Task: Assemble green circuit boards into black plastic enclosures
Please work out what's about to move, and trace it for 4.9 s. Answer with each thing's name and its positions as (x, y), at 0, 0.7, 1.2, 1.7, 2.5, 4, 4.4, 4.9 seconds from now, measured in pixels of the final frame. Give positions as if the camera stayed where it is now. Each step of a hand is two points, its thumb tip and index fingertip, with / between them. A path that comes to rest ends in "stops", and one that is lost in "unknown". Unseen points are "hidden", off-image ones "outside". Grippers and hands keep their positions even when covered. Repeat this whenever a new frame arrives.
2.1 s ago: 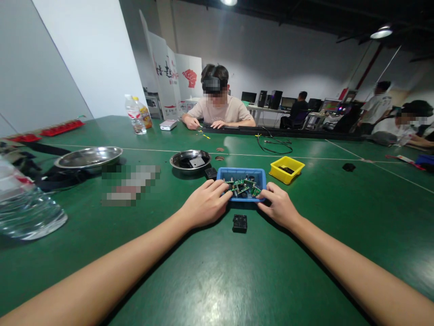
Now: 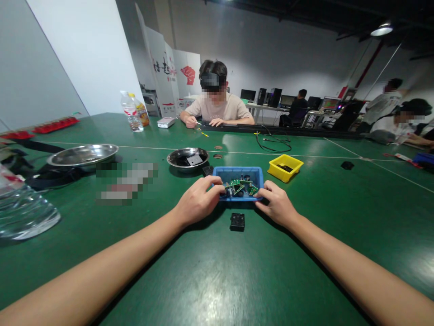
blue tray of circuit boards: (238, 184) (237, 184) (236, 185) (236, 185) (235, 185) (235, 182) (234, 173) (234, 163)
small green circuit board: hidden hidden hidden hidden hidden (252, 187) (262, 181) (249, 194)
left hand: (217, 192)/(224, 192) (216, 189)/(227, 185) (217, 190)/(222, 188) (229, 203)/(233, 185) (228, 202)/(231, 182) (226, 199)/(238, 197) (230, 182)/(232, 178) (231, 184)/(230, 176)
right hand: (257, 200)/(256, 201) (256, 200)/(254, 202) (256, 201)/(253, 202) (255, 201)/(252, 203) (255, 202)/(252, 203) (251, 188)/(251, 187) (258, 183)/(260, 186) (246, 199)/(248, 198)

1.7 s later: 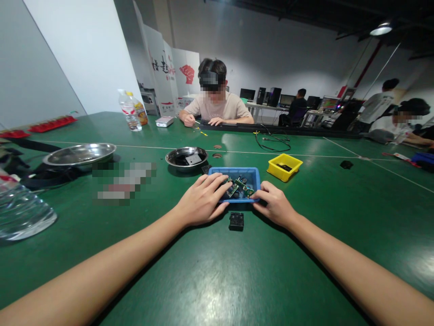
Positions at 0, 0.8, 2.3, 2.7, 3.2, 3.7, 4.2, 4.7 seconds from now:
blue tray of circuit boards: (235, 185) (234, 185) (234, 181) (233, 173) (233, 163) stops
yellow tray of black parts: (284, 167) (284, 167) (284, 167) (284, 167) (284, 167) (284, 167) (285, 166) (269, 158)
small green circuit board: hidden hidden (251, 186) (261, 181) (248, 193) (249, 202) (244, 209) (244, 209)
left hand: (228, 202)/(232, 185) (227, 201)/(230, 182) (225, 199)/(237, 196) (230, 181)/(231, 177) (230, 183)/(229, 176) (241, 221)/(249, 207) (241, 220)/(243, 211) (236, 204)/(239, 195)
right hand: (254, 201)/(251, 203) (255, 201)/(251, 202) (250, 187)/(250, 186) (257, 183)/(259, 186) (245, 198)/(247, 197) (249, 202)/(246, 190) (281, 179)/(283, 174) (274, 179)/(274, 182)

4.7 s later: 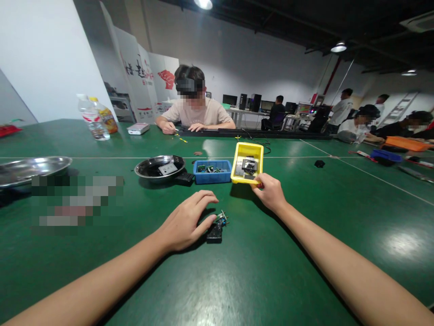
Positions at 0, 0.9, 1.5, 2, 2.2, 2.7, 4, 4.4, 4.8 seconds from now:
yellow tray of black parts: (248, 164) (218, 178) (214, 182) (209, 184) (214, 183) (249, 167) (260, 172) stops
small green circuit board: (221, 219) (221, 219) (221, 219) (221, 219) (221, 219) (221, 219) (221, 220) (231, 204) (233, 200)
black enclosure with short cable: hidden hidden hidden hidden (217, 184) (209, 191) (210, 203) (204, 200) (204, 201)
left hand: (214, 215)/(218, 205) (210, 206)/(217, 194) (213, 209)/(228, 198) (213, 208)/(228, 192) (208, 206)/(217, 183) (206, 200)/(212, 184) (203, 206)/(213, 201) (197, 198)/(206, 195) (204, 201)/(202, 195)
right hand: (254, 184)/(254, 187) (234, 198)/(238, 204) (233, 199)/(237, 206) (231, 202)/(235, 208) (234, 201)/(236, 207) (254, 187)/(256, 189) (224, 226)/(219, 217) (232, 209)/(229, 202) (233, 204)/(230, 196)

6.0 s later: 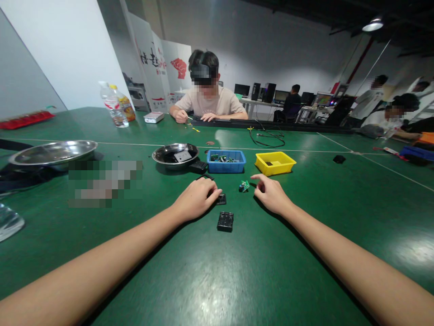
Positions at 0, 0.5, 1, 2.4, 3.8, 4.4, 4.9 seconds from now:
black enclosure with short cable: (220, 198) (219, 195) (219, 190) (220, 191) (225, 186) (226, 188) (232, 189)
left hand: (221, 189)/(215, 198) (224, 200)/(219, 195) (221, 187)/(220, 188) (224, 194)/(220, 190) (212, 182)/(213, 179) (220, 189)/(221, 182) (223, 198)/(231, 186)
right hand: (257, 190)/(250, 180) (251, 195)/(240, 182) (249, 198)/(240, 194) (249, 193)/(241, 187) stops

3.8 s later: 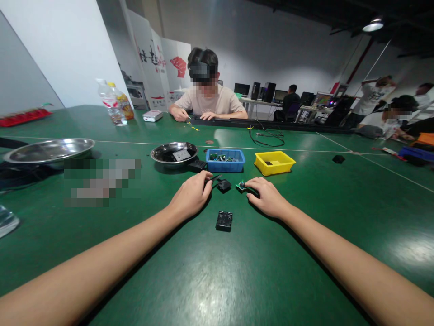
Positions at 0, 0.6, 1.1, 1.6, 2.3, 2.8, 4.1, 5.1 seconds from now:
black plastic enclosure half: (224, 221) (224, 221) (224, 221) (225, 220) (238, 199) (234, 199) (232, 197) (229, 196)
left hand: (211, 182)/(212, 178) (219, 189)/(220, 182) (222, 198)/(230, 185) (218, 193)/(221, 187) (234, 211)/(232, 192) (230, 207)/(231, 195) (228, 203)/(230, 193) (226, 204)/(227, 194)
right hand: (248, 195)/(241, 188) (248, 195)/(241, 190) (248, 194)/(241, 187) (232, 218)/(226, 206) (237, 204)/(235, 188) (234, 210)/(236, 194) (235, 209)/(237, 192) (236, 203)/(233, 192)

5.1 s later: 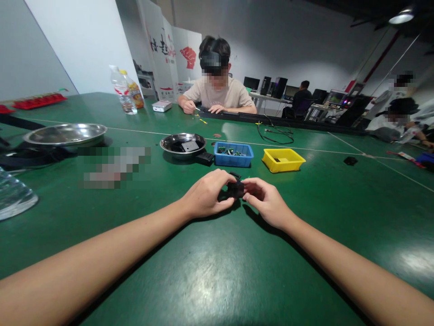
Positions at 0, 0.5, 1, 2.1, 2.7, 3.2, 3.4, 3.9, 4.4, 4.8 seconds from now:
black plastic enclosure half: (235, 190) (236, 192) (238, 188) (238, 189) (238, 189) (238, 190) (238, 190) (237, 194) (236, 207) (236, 207)
left hand: (232, 197)/(235, 187) (234, 197)/(238, 186) (235, 194)/(236, 183) (236, 196)/(234, 186) (236, 196)/(234, 187) (235, 196)/(234, 187) (236, 196)/(234, 187) (235, 202)/(231, 194) (234, 198)/(234, 193) (233, 194)/(242, 180)
right hand: (243, 197)/(240, 186) (239, 202)/(239, 186) (243, 197)/(241, 183) (244, 196)/(239, 182) (244, 196)/(239, 183) (244, 196)/(239, 183) (244, 196)/(239, 183) (250, 190)/(245, 180) (251, 192)/(243, 179) (251, 193)/(242, 181)

